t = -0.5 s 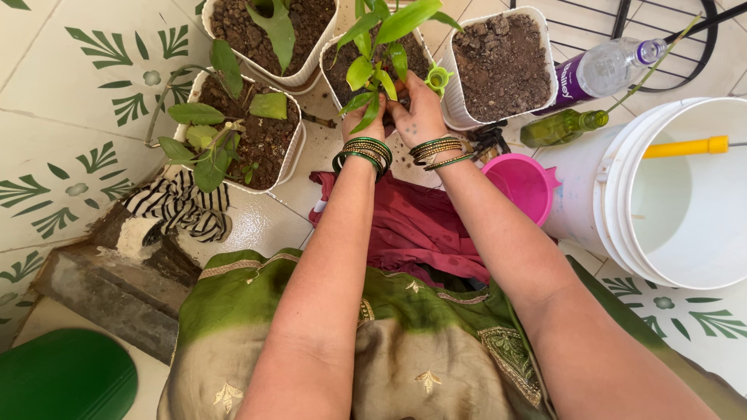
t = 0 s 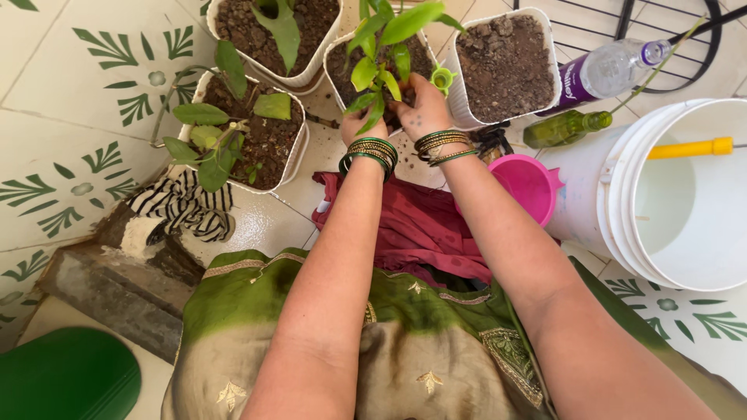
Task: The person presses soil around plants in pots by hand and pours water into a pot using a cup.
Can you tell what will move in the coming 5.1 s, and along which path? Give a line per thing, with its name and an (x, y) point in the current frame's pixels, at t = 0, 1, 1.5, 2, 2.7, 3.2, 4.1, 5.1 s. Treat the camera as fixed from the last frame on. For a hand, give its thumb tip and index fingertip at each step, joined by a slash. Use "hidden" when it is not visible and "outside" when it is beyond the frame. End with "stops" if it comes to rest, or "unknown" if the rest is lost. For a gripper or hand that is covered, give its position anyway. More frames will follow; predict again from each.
left hand: (376, 95)/(379, 99) (369, 100)/(365, 89) (367, 90)/(372, 87) (396, 107)/(368, 88) (438, 112)/(427, 116) (449, 110)/(441, 111) stops
right hand: (395, 103)/(397, 85) (392, 115)/(381, 91) (393, 109)/(393, 94) (409, 106)/(406, 93) (486, 60)/(517, 19) (479, 63)/(488, 25) (457, 92)/(477, 54) (454, 95)/(466, 94)

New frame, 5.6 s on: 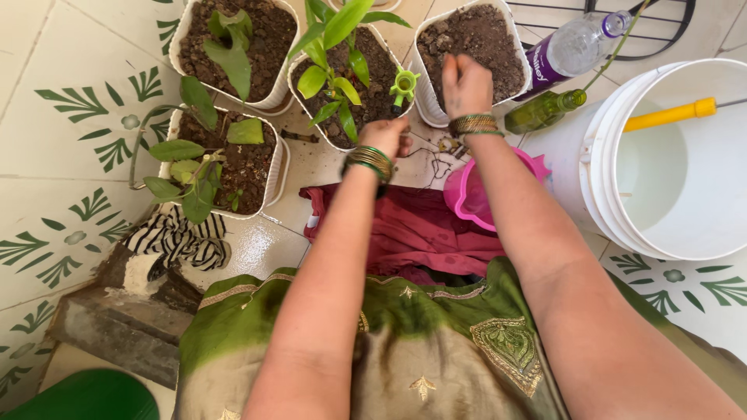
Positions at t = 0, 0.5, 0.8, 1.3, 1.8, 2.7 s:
left hand: (403, 117)/(404, 126) (339, 102)/(328, 93) (359, 108)/(346, 111) (417, 124)/(407, 127) (431, 129)/(422, 127) (435, 131)/(426, 127)
right hand: (449, 56)/(454, 76) (370, 39)/(364, 39) (465, 27)/(463, 22) (495, 21)/(494, 21) (479, 61)/(486, 52) (471, 104)/(482, 61)

